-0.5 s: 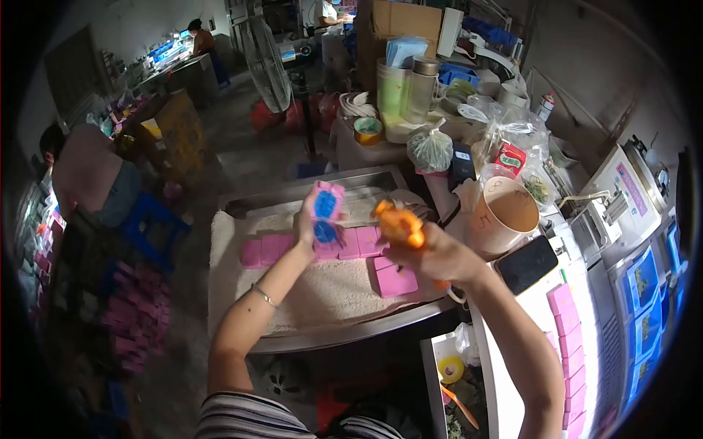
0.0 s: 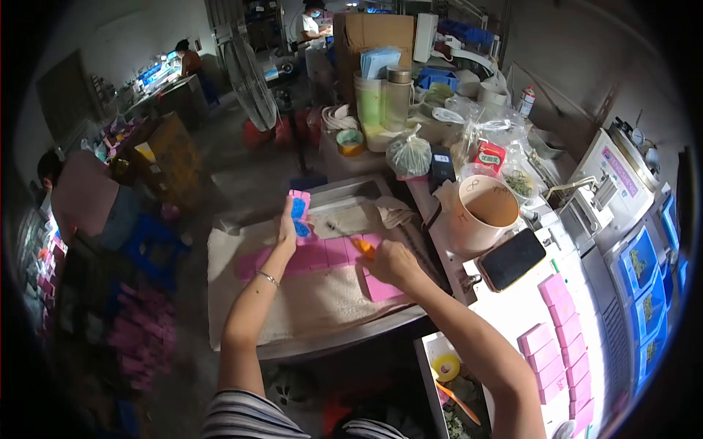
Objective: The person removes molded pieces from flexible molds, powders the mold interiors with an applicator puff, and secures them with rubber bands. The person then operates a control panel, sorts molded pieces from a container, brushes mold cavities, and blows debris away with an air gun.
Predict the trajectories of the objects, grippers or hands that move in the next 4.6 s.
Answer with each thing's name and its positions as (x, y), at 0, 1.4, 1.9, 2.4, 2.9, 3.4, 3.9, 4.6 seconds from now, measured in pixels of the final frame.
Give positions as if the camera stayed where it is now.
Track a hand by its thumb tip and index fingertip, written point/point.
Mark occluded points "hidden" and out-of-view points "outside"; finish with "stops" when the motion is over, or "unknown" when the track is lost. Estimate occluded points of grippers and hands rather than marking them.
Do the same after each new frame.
pink flexible mold with blue interior: (300, 216) (345, 157) (359, 177) (448, 286) (544, 407) (555, 418) (552, 420) (574, 412)
orange trigger sprayer: (367, 250) (371, 151) (382, 171) hidden hidden hidden hidden hidden
gray-white powder puff: (564, 430) (564, 430) (564, 430) (564, 430) (566, 431) (572, 415) (569, 412) (562, 423)
left hand: (288, 194)/(305, 205) (355, 134)/(360, 138) (372, 153)/(370, 158) (429, 229)/(454, 261) (567, 381)/(551, 407) (575, 394)/(560, 418) (574, 392)/(564, 414) (588, 393)/(578, 410)
right hand: (353, 262)/(373, 260) (397, 298)/(400, 293) (401, 324)/(403, 308) (466, 331)/(469, 309) outside/(575, 431) outside/(581, 420) outside/(575, 420) outside/(574, 428)

